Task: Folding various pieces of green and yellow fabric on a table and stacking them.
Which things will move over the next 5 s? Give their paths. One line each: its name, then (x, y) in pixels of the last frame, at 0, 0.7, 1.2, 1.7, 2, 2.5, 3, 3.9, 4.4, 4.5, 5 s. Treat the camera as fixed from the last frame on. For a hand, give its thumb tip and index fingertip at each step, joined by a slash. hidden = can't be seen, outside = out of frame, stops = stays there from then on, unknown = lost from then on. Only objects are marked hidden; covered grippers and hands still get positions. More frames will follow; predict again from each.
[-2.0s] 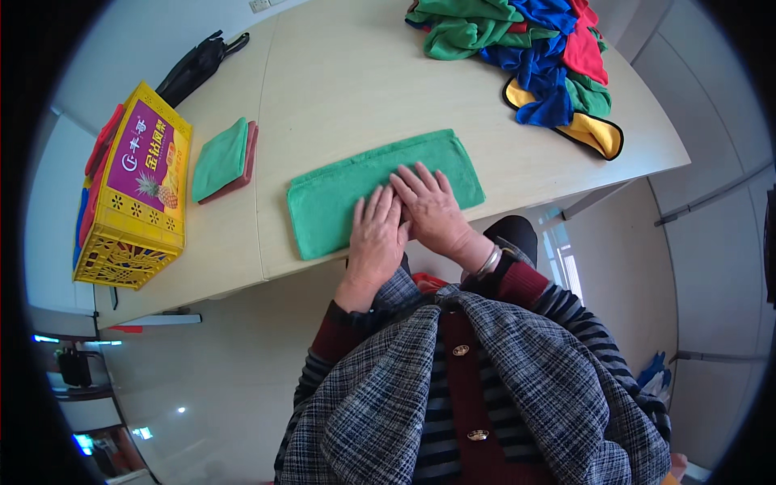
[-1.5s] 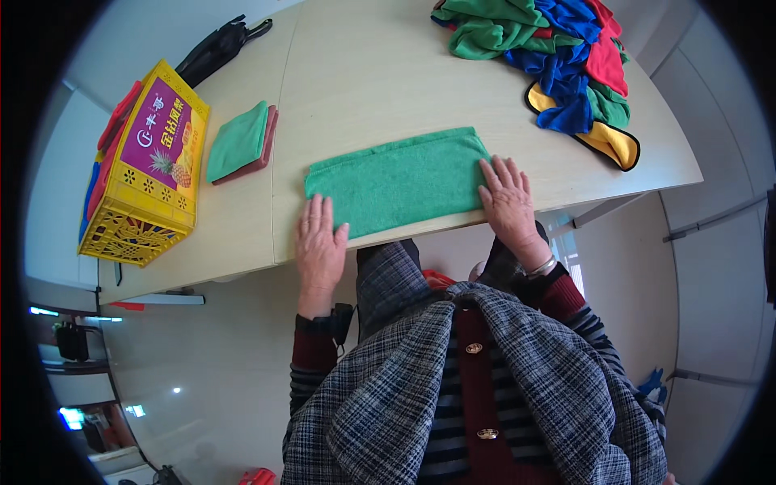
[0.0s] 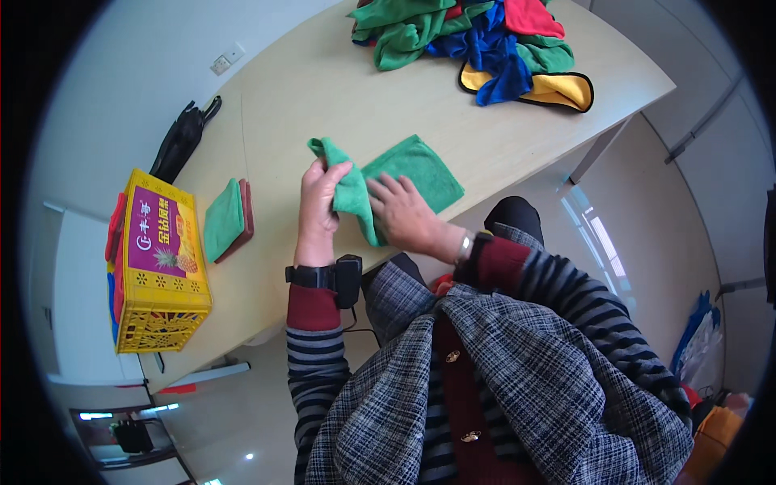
green cloth: (386, 190) (409, 179) (410, 185) (410, 185) (410, 185) (404, 190) (399, 192) (394, 196) stops
left hand: (348, 160)/(346, 155) (424, 155)/(418, 160) (387, 202)/(372, 177) (408, 223)/(377, 183) (408, 225)/(375, 186) (416, 203)/(385, 167) (400, 211)/(370, 187) (388, 195)/(369, 174) (353, 187)/(337, 179) (351, 179)/(341, 175) (354, 175)/(345, 180)
right hand: (374, 221)/(365, 191) (409, 259)/(401, 240) (416, 259)/(400, 233) (391, 191)/(387, 163) (397, 187)/(396, 158) (400, 178)/(397, 150) (433, 208)/(428, 186) (394, 200)/(393, 166) (395, 202)/(394, 165) (390, 202)/(391, 163) (394, 201)/(403, 161)

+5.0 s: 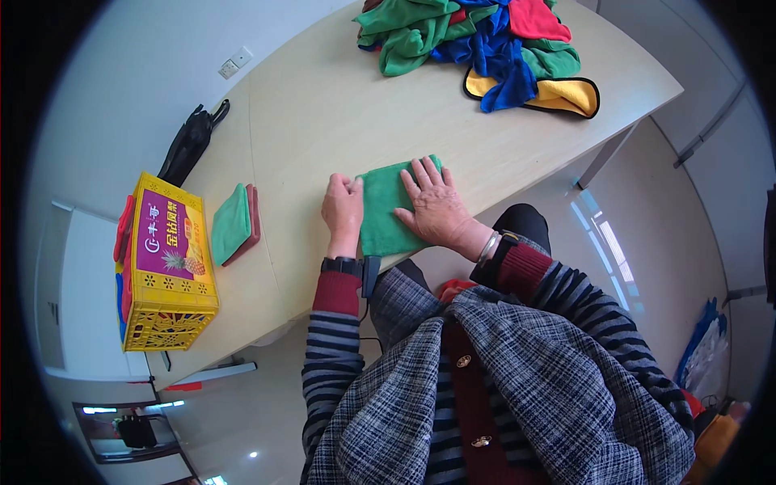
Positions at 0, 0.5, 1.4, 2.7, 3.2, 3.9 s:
left hand: (358, 184)/(350, 188) (410, 207)/(394, 182) (418, 192)/(395, 170) (393, 196)/(379, 173) (384, 200)/(368, 179) (383, 207)/(370, 184)
right hand: (397, 211)/(406, 170) (405, 207)/(413, 167) (425, 190)/(431, 155) (401, 190)/(398, 163) (416, 179)/(417, 151) (381, 211)/(382, 181)

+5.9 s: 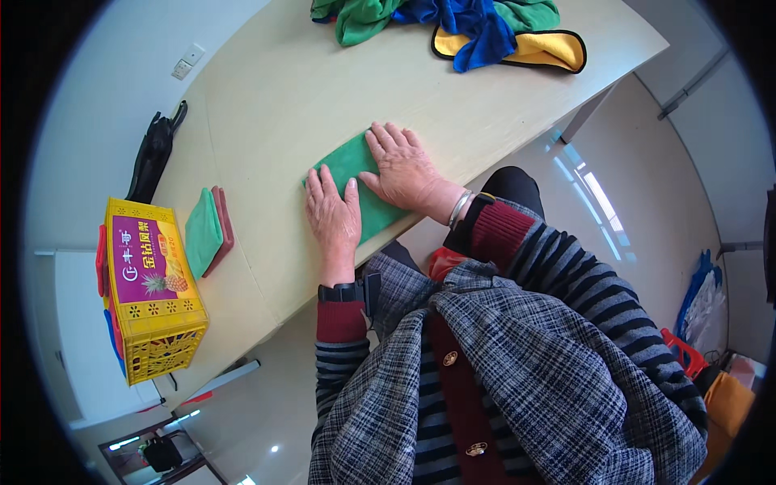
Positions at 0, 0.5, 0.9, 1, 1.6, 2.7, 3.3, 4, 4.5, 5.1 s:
green cloth: (360, 188) (360, 188) (360, 188) (360, 188) (360, 188) (360, 188) (327, 282) (196, 231) (201, 223) (199, 229)
left hand: (351, 181)/(319, 168) (349, 184)/(321, 168) (355, 186)/(331, 167) (356, 187)/(330, 168) (328, 207)/(304, 191) (399, 272)/(372, 248) (328, 295)/(331, 274) (185, 242)/(189, 237) (193, 248)/(204, 241) (268, 280)/(275, 284)
right hand: (362, 174)/(371, 131) (355, 174)/(356, 133) (361, 181)/(360, 145) (362, 181)/(361, 145) (400, 159)/(400, 131) (363, 181)/(352, 151) (356, 246)/(339, 216) (399, 193)/(387, 169) (403, 190)/(391, 170) (570, 36)/(578, 27)

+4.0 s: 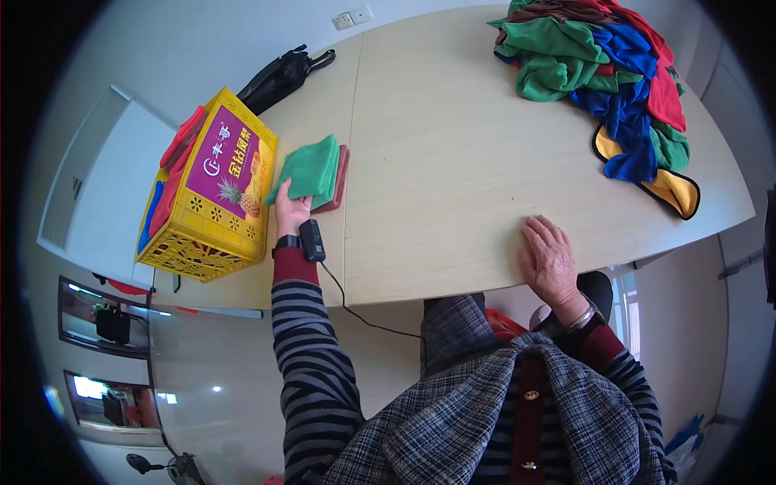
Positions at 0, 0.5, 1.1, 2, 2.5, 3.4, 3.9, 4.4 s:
yellow and gray cloth with black trim: (660, 182) (660, 182) (662, 179) (517, 199) (543, 232) (508, 193) (503, 225) (499, 224)
left hand: (289, 174)/(294, 173) (292, 185)/(304, 186) (362, 259)/(365, 265) (484, 250)/(457, 195) (459, 305)/(492, 253) (386, 238)/(388, 234) (400, 296)/(403, 287) (398, 285)/(396, 280)
right hand: (527, 250)/(528, 226) (532, 250)/(532, 229) (692, 183)/(700, 178) (578, 138)/(552, 130) (651, 98)/(619, 89) (623, 193)/(614, 185) (601, 260)/(597, 258) (606, 251)/(603, 248)

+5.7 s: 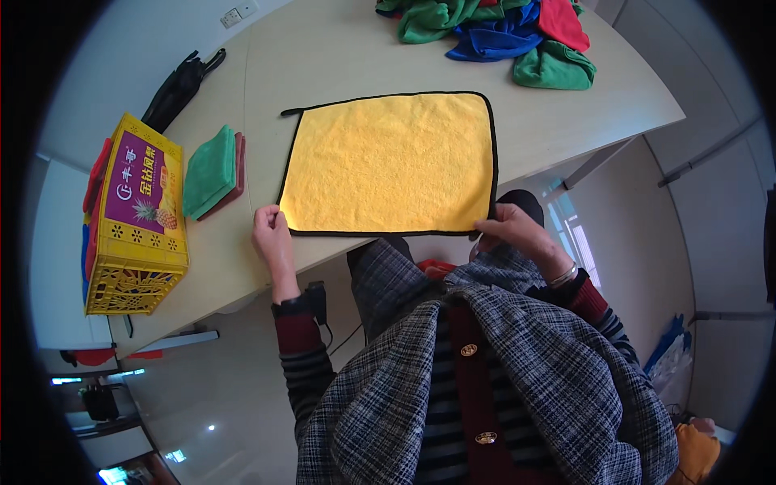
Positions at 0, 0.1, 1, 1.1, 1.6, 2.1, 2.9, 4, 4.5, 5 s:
yellow and gray cloth with black trim: (394, 164) (393, 167) (382, 177) (379, 181) (374, 195) (365, 188) (357, 187) (385, 176) stops
left hand: (277, 213)/(274, 208) (278, 208)/(269, 200) (387, 258)/(398, 239) (378, 269)/(386, 250) (304, 258)/(306, 261) (292, 207)/(284, 225) (282, 203)/(275, 214) (315, 224)/(306, 239) (387, 207)/(376, 179) (363, 226)/(338, 197)
right hand: (475, 220)/(470, 225) (464, 233)/(461, 241) (493, 157)/(479, 144) (495, 159)/(483, 149) (470, 139)/(471, 133) (399, 117)/(408, 117) (391, 113)/(399, 109) (475, 168)/(473, 154) (407, 178)/(398, 149) (433, 153)/(433, 123)

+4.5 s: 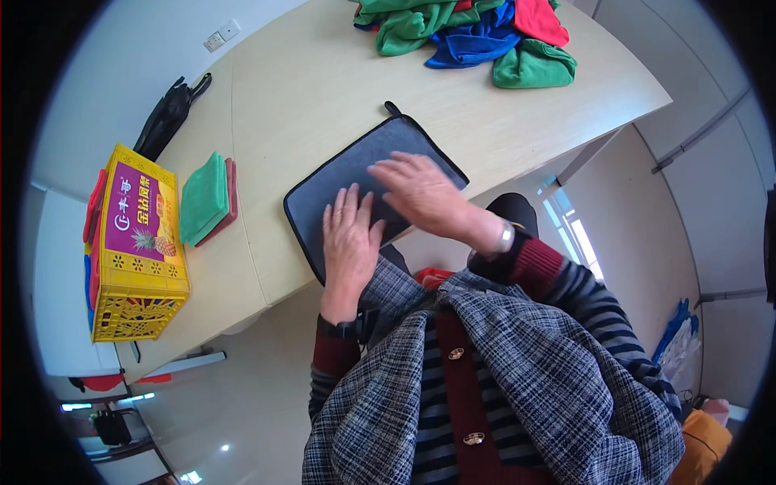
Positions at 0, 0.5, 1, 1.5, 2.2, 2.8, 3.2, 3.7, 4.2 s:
yellow and gray cloth with black trim: (371, 196) (371, 196) (363, 191) (373, 211) (359, 197) (364, 200) (383, 176) stops
left hand: (375, 224)/(362, 197) (355, 245)/(328, 218) (354, 269)/(337, 231) (317, 283)/(316, 259) (278, 185)/(274, 182) (288, 178)/(282, 190) (334, 114)/(333, 115) (346, 256)/(340, 253) (363, 263)/(357, 259)
right hand: (393, 195)/(381, 166) (417, 166)/(416, 136) (389, 180)/(382, 149) (451, 210)/(431, 189) (412, 131)/(414, 131) (418, 151)/(411, 134) (452, 178)/(452, 161) (431, 220)/(420, 200) (395, 241)/(381, 231)

